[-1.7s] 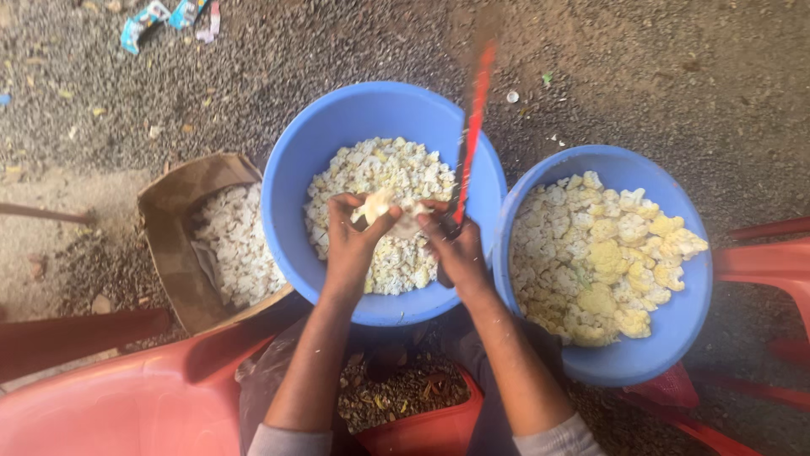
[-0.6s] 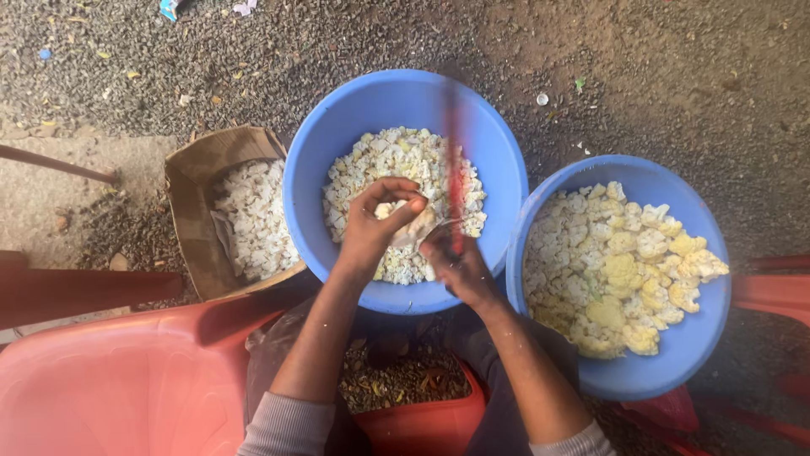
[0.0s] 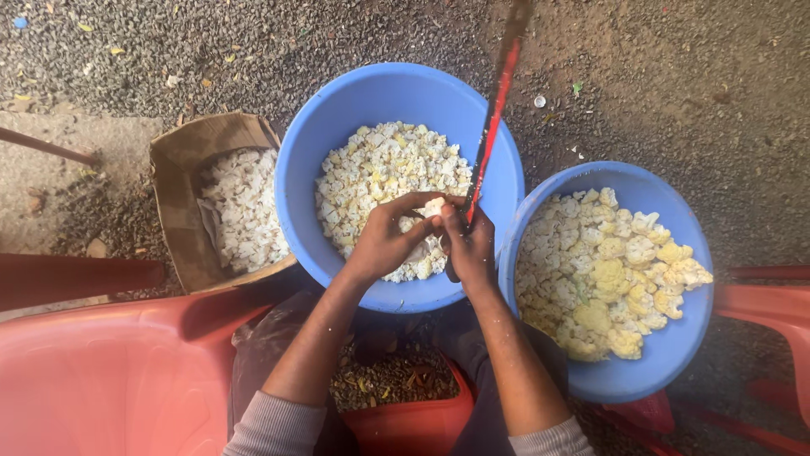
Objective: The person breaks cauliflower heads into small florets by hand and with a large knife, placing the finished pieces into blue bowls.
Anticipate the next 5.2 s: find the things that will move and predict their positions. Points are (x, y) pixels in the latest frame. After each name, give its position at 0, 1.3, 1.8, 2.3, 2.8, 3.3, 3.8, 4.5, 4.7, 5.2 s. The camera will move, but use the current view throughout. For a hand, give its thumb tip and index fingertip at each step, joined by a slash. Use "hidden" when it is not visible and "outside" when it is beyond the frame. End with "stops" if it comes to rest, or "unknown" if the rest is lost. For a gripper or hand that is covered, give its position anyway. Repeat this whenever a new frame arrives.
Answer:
long red and black knife: (489, 137) (441, 161) (404, 156) (457, 161) (427, 145) (414, 250) (393, 173) (480, 126) (348, 114) (469, 147)
cauliflower chunk: (423, 218) (399, 205) (394, 200) (405, 205) (387, 183) (374, 192) (407, 209) (386, 175) (382, 177) (414, 204)
white cauliflower stem piece: hidden hidden hidden hidden hidden hidden hidden (421, 198) (302, 182) hidden
left hand: (440, 222)/(438, 196) (387, 172)/(395, 158) (412, 190)/(402, 165) (416, 192)/(409, 166) (365, 165)/(371, 162) (329, 169)/(367, 170) (415, 194)/(414, 182) (391, 178)/(378, 165) (398, 184)/(371, 157) (432, 210)/(417, 189)
right hand: (449, 209)/(445, 205) (420, 232)/(414, 228) (401, 244)/(412, 261) (421, 223)/(425, 221) (421, 231)/(434, 203) (390, 254)/(409, 269) (385, 263)/(400, 283) (419, 202)/(427, 187) (381, 201)/(389, 160) (431, 225)/(436, 205)

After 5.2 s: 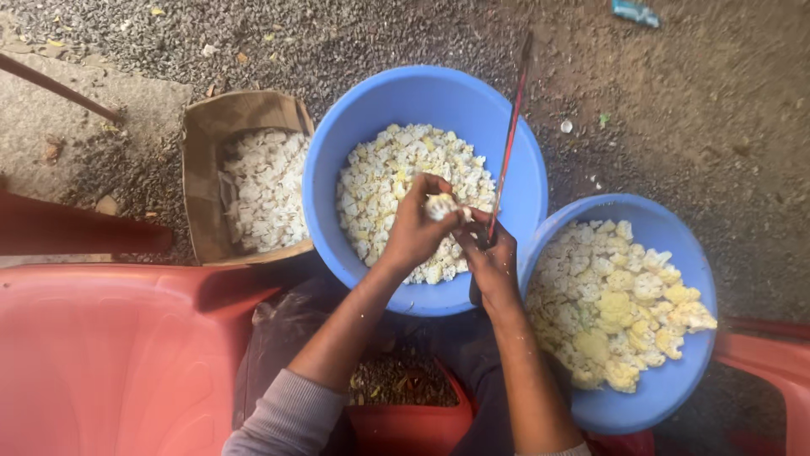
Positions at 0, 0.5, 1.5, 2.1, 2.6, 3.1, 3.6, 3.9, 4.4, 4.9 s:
long red and black knife: (505, 158) (538, 163) (429, 164) (491, 167) (429, 163) (474, 170) (444, 246) (410, 169) (508, 162) (473, 199)
cauliflower chunk: (442, 206) (459, 209) (429, 203) (443, 203) (424, 199) (438, 204) (426, 189) (423, 197) (438, 206) (429, 194)
left hand: (460, 215)/(447, 192) (472, 219)/(462, 198) (455, 209)/(449, 188) (439, 184)/(421, 156) (452, 200)/(446, 199) (447, 183)/(460, 190) (394, 159)/(432, 173) (441, 178)/(433, 189) (466, 206)/(456, 201) (417, 168)/(430, 171)
right hand: (457, 230)/(463, 211) (484, 213)/(477, 204) (430, 251)/(430, 263) (456, 224)/(445, 221) (433, 250)/(442, 268) (447, 223)/(443, 224) (426, 250)/(431, 263) (423, 238)/(431, 250) (457, 219)/(461, 207) (437, 224)/(453, 202)

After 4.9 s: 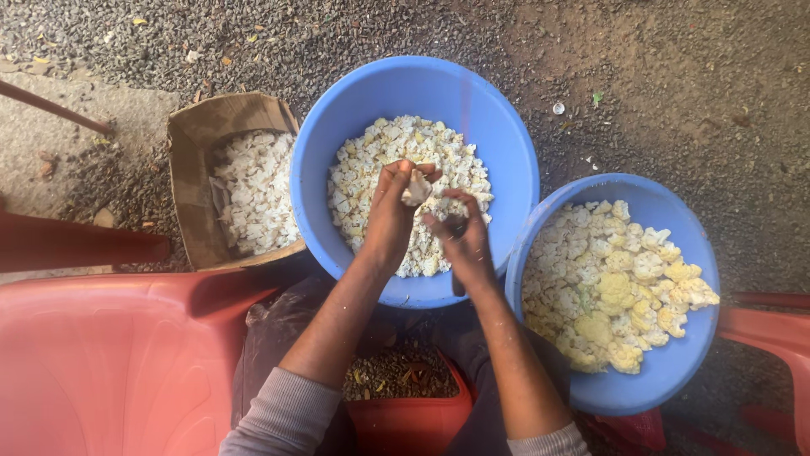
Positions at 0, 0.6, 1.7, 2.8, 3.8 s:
long red and black knife: (461, 190) (405, 152) (496, 156) (497, 149) (603, 258)
cauliflower chunk: (415, 187) (409, 194) (414, 178) (438, 198) hidden
left hand: (401, 162)/(415, 164) (381, 156)/(413, 176) (405, 192)/(412, 151) (451, 202)/(452, 173) (581, 288)/(583, 261)
right hand: (426, 217)/(441, 194) (414, 244)/(425, 259) (447, 233)/(452, 243) (444, 217)/(451, 198) (575, 311)/(579, 315)

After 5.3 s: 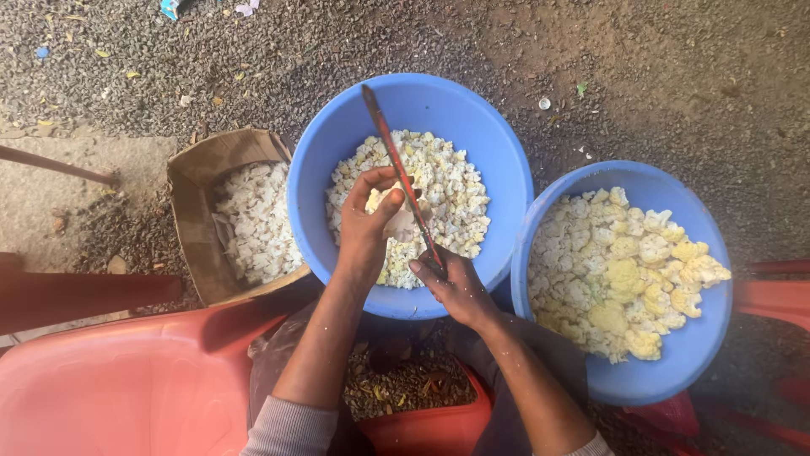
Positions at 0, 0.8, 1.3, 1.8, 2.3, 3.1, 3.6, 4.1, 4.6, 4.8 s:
long red and black knife: (402, 177) (497, 159) (512, 164) (435, 165) (410, 192) (453, 165) (447, 167) (469, 157) (470, 177) (465, 161)
cauliflower chunk: (397, 213) (414, 225) (429, 238) (411, 223) (414, 228) (416, 232) (418, 229) (424, 228) (404, 219) (398, 209)
left hand: (402, 192)/(396, 173) (408, 194)/(414, 187) (456, 232)/(453, 203) (436, 216)/(432, 190) (442, 236)/(441, 209) (402, 186)/(409, 181) (403, 185)/(422, 208) (435, 222)/(444, 208) (390, 199)/(403, 186) (379, 187)/(389, 180)
right hand: (414, 266)/(424, 277) (455, 224)/(447, 222) (459, 218)/(453, 216) (438, 243)/(446, 248) (424, 257)/(435, 266) (431, 236)/(435, 218) (433, 239)/(437, 231) (448, 223)/(440, 231) (451, 217)/(452, 204) (439, 225)/(456, 193)

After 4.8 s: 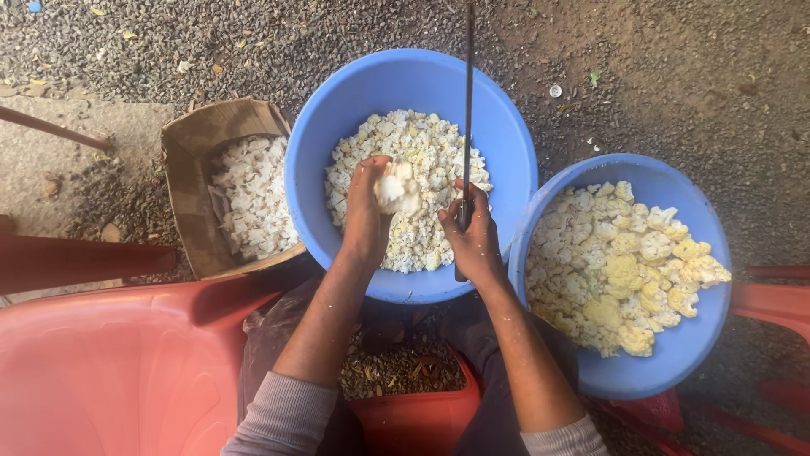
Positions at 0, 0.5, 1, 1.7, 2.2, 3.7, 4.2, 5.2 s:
long red and black knife: (467, 142) (402, 143) (411, 156) (406, 148) (396, 167) (480, 135) (494, 138) (430, 146)
cauliflower chunk: (396, 189) (393, 185) (394, 192) (395, 184) (382, 190) (415, 191) (407, 195) (403, 188)
left hand: (378, 165)/(387, 159) (379, 156)/(388, 158) (422, 190)/(413, 180) (379, 154)/(403, 161) (416, 184)/(407, 177) (434, 197)/(424, 180) (431, 193)/(419, 184) (382, 158)/(411, 166)
right hand: (437, 207)/(456, 175) (415, 231)/(414, 231) (409, 239)/(413, 257) (419, 233)/(419, 240) (401, 254)/(406, 267) (433, 215)/(454, 171) (439, 206)/(460, 196) (426, 228)/(427, 232)

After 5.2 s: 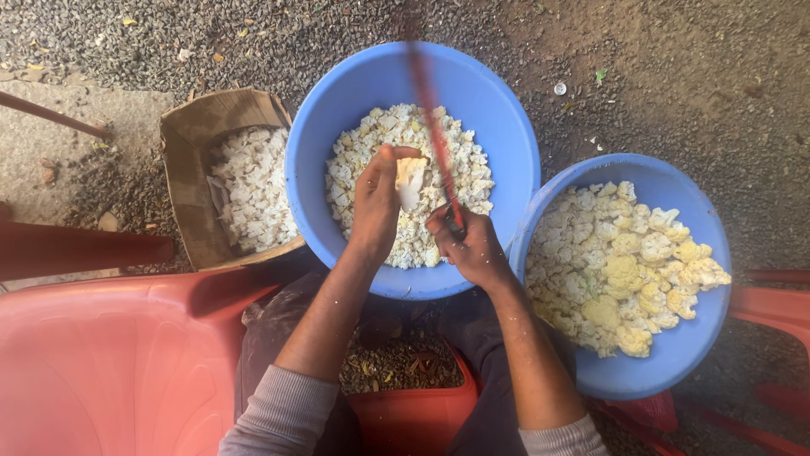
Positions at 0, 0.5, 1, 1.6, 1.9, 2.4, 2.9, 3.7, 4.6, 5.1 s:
long red and black knife: (437, 139) (398, 155) (430, 152) (490, 139) (505, 134) (471, 141) (491, 138) (473, 131) (385, 158) (451, 160)
cauliflower chunk: (409, 181) (406, 193) (407, 193) (425, 191) (419, 181) (417, 268) (399, 202) (439, 177) (402, 199) (416, 177)
left hand: (388, 150)/(418, 160) (441, 190)/(432, 187) (442, 192)/(444, 176) (447, 192)/(446, 172) (437, 176)/(426, 168) (419, 174)/(423, 177) (408, 199)/(398, 187) (421, 173)/(426, 159) (415, 179)/(414, 154) (417, 167)/(419, 161)
right hand: (430, 223)/(431, 227) (403, 245)/(422, 261) (428, 241)/(426, 263) (437, 202)/(445, 203) (439, 203)/(460, 177) (423, 211)/(432, 185) (445, 193)/(449, 179) (428, 201)/(429, 193) (392, 246)/(399, 254) (423, 214)/(425, 199)

